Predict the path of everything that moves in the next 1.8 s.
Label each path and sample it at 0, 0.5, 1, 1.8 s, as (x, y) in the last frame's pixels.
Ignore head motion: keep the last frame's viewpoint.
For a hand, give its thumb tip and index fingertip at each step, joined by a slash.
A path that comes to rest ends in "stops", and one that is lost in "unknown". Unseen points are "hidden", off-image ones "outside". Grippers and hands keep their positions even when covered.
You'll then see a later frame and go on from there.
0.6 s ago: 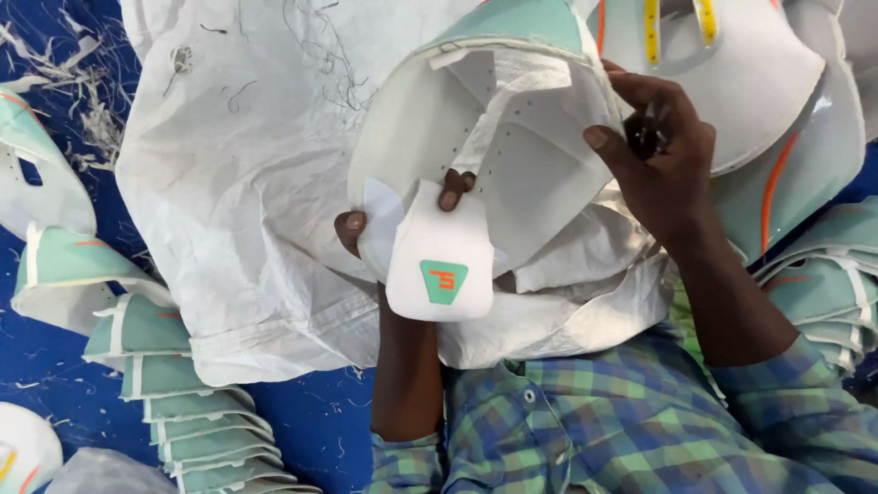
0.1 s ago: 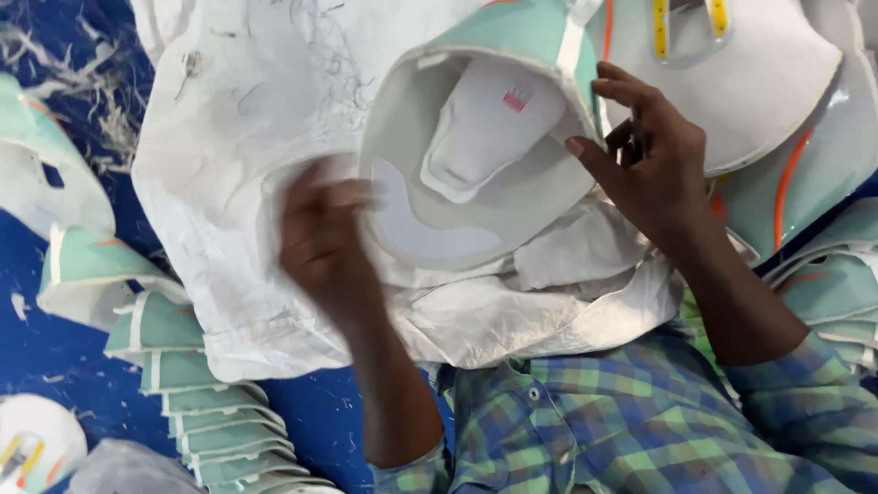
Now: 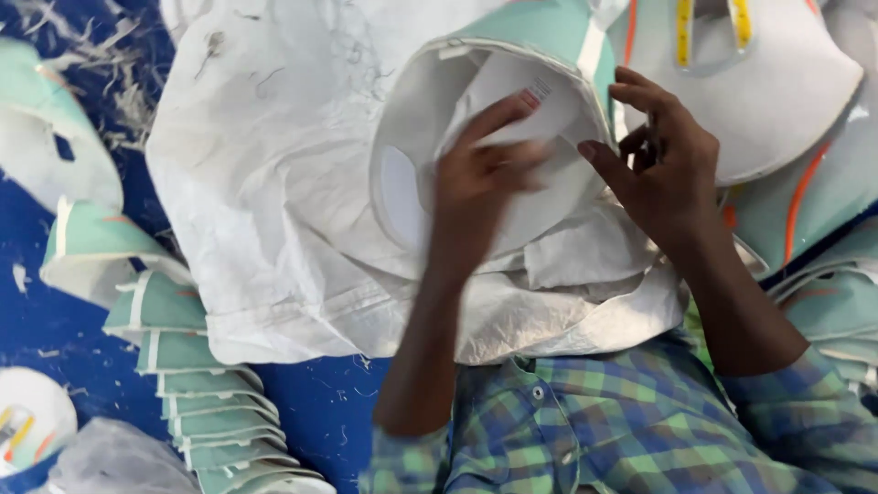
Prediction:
mint green and white shoe upper: (491, 134) (494, 142) (505, 120) (511, 118)
small dark thread snips: (650, 144) (671, 138) (647, 152) (635, 125)
left hand: (517, 145)/(498, 105) (581, 125)/(585, 118) (615, 133)/(614, 124) (617, 136)/(624, 125)
right hand: (589, 149)/(619, 94) (609, 150)/(637, 100) (624, 160)/(610, 111) (638, 140)/(636, 110)

